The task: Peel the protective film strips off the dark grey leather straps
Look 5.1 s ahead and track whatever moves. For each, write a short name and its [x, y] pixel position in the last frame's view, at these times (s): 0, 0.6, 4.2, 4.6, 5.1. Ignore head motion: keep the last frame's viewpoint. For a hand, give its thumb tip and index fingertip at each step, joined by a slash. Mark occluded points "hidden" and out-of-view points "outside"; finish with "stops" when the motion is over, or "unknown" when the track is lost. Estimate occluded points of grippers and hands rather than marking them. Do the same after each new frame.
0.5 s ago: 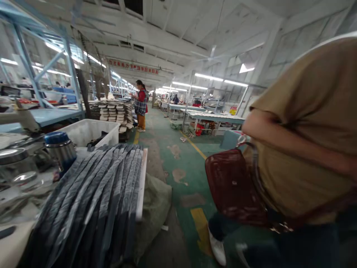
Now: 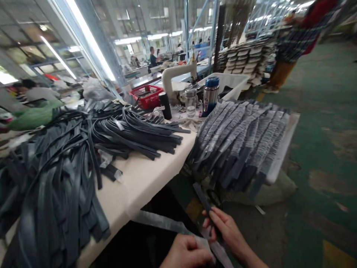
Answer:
dark grey leather strap: [205, 203] [227, 236] [192, 212] [202, 224] [218, 221]
clear plastic film strip: hidden [178, 215] [185, 203] [192, 204] [202, 210]
right hand: [208, 209]/[203, 214] [237, 247]/outside unknown

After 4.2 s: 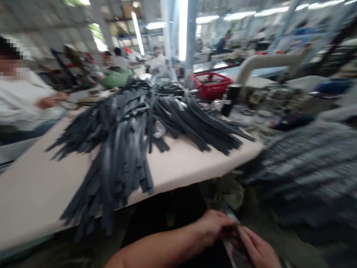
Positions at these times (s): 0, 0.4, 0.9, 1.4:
dark grey leather strap: [234, 227] [243, 247] [270, 260] outside
clear plastic film strip: [228, 214] [233, 219] [247, 233] [243, 231]
left hand: [241, 219]/[237, 225] [238, 222]/[240, 228] [236, 213]/[249, 233] [242, 222]/[245, 226]

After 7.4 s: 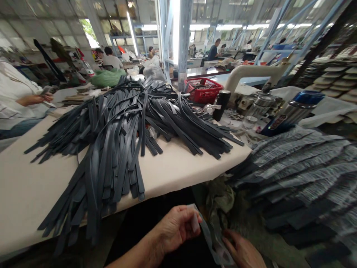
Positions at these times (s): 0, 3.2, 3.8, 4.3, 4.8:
dark grey leather strap: hidden [236, 249] [238, 246] [231, 232] [228, 231]
clear plastic film strip: [204, 229] [210, 206] [213, 208] stops
left hand: [198, 215]/[198, 220] [214, 207]/[213, 211] [224, 220]/[223, 227] [228, 222]/[228, 229] [219, 214]/[220, 217]

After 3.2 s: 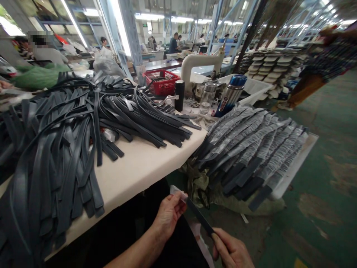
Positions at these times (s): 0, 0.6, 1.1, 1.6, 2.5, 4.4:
dark grey leather strap: [202, 220] [203, 217] [197, 207] [195, 207] [211, 231] [218, 257]
clear plastic film strip: [177, 192] [181, 193] [185, 191] [184, 191] [192, 207] [198, 200]
left hand: [180, 191]/[181, 195] [190, 199]/[191, 205] [193, 200]/[195, 206] [188, 196]/[189, 198] [183, 195]/[184, 197] [210, 212]/[210, 214]
right hand: [211, 233]/[205, 239] [208, 224]/[205, 209] [202, 213]/[199, 198] [199, 211]/[197, 194] [228, 257]/[215, 245] [235, 253]/outside

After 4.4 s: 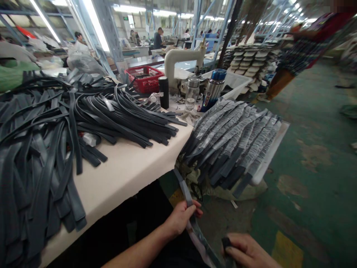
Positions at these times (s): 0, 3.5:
right hand: [222, 240]/[223, 254] [177, 120]/[179, 121]

